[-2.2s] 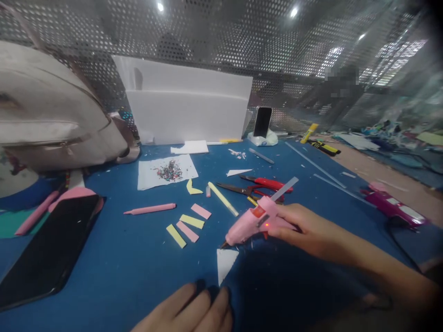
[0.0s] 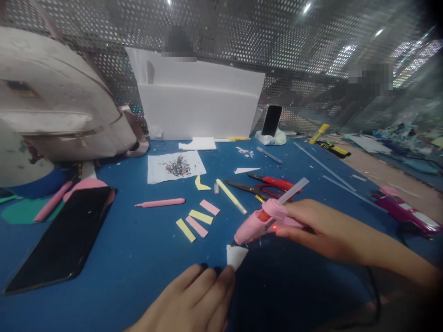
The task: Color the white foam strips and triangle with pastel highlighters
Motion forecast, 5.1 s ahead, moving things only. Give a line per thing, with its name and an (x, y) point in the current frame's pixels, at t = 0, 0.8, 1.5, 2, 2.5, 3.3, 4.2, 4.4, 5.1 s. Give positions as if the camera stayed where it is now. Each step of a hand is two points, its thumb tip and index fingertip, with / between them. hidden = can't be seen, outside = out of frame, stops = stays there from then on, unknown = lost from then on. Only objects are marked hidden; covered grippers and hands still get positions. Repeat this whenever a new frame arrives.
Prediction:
pink hot glue gun: (264, 219) (287, 192) (295, 191) (294, 216) (288, 224) (287, 227) (285, 227) (285, 227) (285, 221)
white foam triangle: (236, 255) (234, 258) (236, 264) (231, 252) (229, 246) stops
left hand: (232, 306)/(236, 281) (227, 282)/(226, 242) (222, 262)/(237, 253) (218, 251)/(227, 255) (210, 268)/(226, 263) (210, 264)/(227, 263) (212, 262)/(225, 265) (214, 260)/(227, 263) (207, 264)/(228, 259)
right hand: (275, 230)/(264, 228) (291, 203)/(290, 211) (297, 200)/(301, 213) (297, 226)/(303, 239) (296, 237)/(279, 232) (292, 238)/(271, 228) (292, 240)/(279, 238) (291, 240)/(284, 242) (290, 233)/(279, 234)

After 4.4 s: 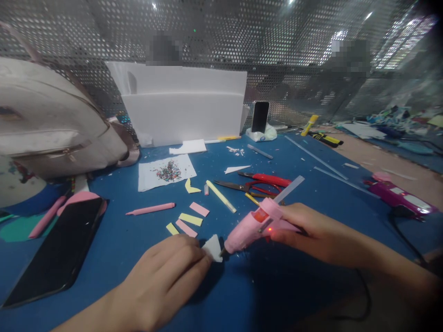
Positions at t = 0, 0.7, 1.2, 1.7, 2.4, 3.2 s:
pink hot glue gun: (258, 223) (260, 217) (270, 207) (288, 164) (295, 152) (293, 160)
white foam triangle: (214, 248) (213, 246) (213, 246) (209, 233) (221, 255) (216, 242)
left hand: (197, 260)/(212, 262) (190, 265)/(213, 258) (190, 256)/(207, 257) (203, 233)/(192, 239) (213, 254)/(205, 253) (208, 239)/(201, 243)
right hand: (270, 235)/(267, 237) (271, 229)/(264, 230) (277, 220)/(286, 231) (293, 170)/(305, 190) (293, 161)/(290, 159) (320, 189)/(323, 181)

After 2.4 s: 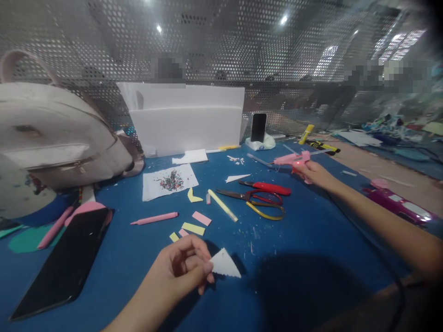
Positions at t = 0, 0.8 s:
pink hot glue gun: (293, 160) (291, 169)
white foam triangle: (224, 264) (219, 251)
left hand: (216, 263)/(208, 263) (211, 248)/(204, 252)
right hand: (292, 169)/(289, 168) (318, 197)/(322, 189)

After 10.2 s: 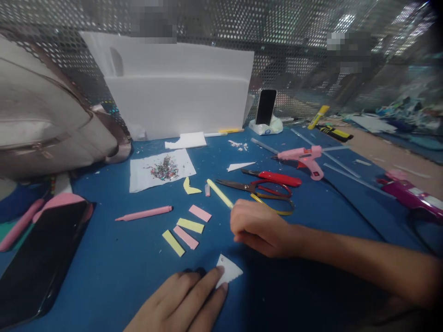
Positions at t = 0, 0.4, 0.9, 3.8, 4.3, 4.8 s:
white foam triangle: (228, 270) (228, 270) (228, 270) (218, 260) (217, 268) (210, 303)
right hand: (237, 235)/(239, 237) (243, 135)/(240, 137) (240, 143)/(230, 142) (229, 269)/(224, 264) (227, 282)/(226, 271) (222, 319)/(223, 301)

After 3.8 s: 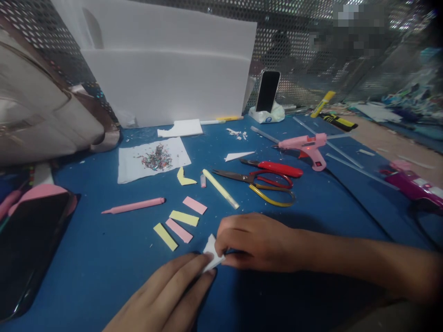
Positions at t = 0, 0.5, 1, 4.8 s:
white foam triangle: (213, 254) (211, 263) (203, 300) hidden
pink highlighter pen: (135, 206) (135, 206) (135, 206) (244, 240)
right hand: (224, 263)/(219, 258) (221, 278)/(220, 266) (215, 318)/(217, 298) (230, 258)/(224, 267)

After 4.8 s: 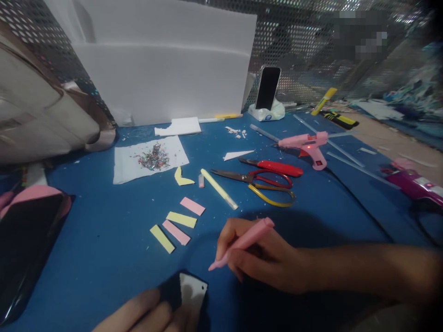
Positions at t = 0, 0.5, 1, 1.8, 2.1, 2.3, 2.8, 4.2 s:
white foam triangle: hidden (183, 283) (184, 282) (181, 277) (185, 278) (184, 276) (183, 277) (183, 273)
pink highlighter pen: (243, 243) (246, 239) (253, 280) (247, 277) (250, 263) (252, 262) (257, 296) (247, 277)
right hand: (228, 263)/(221, 272) (229, 253)/(219, 253) (228, 292)/(224, 290) (232, 295)/(225, 293) (235, 285)/(227, 283) (234, 277)/(224, 279) (251, 331)/(221, 314) (232, 284)/(213, 301)

